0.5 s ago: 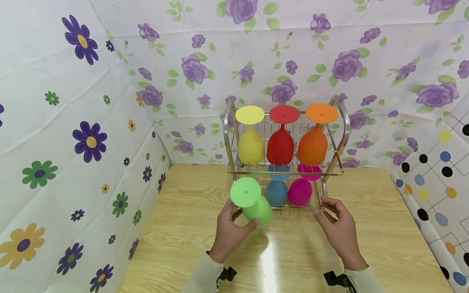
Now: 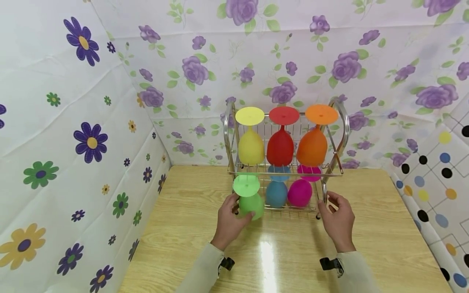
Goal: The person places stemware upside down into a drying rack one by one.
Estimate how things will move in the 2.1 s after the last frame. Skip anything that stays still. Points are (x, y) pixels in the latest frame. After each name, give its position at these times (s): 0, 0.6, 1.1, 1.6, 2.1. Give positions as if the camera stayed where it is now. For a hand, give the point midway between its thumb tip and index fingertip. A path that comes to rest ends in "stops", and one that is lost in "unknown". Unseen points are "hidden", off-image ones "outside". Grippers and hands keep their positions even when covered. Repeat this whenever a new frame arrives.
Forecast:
green plastic goblet: (250, 199) (252, 192) (253, 187) stops
left hand: (247, 198) (249, 192) (248, 185) (250, 188) (247, 198)
right hand: (318, 195) (320, 192) (320, 192) (320, 193) (315, 205)

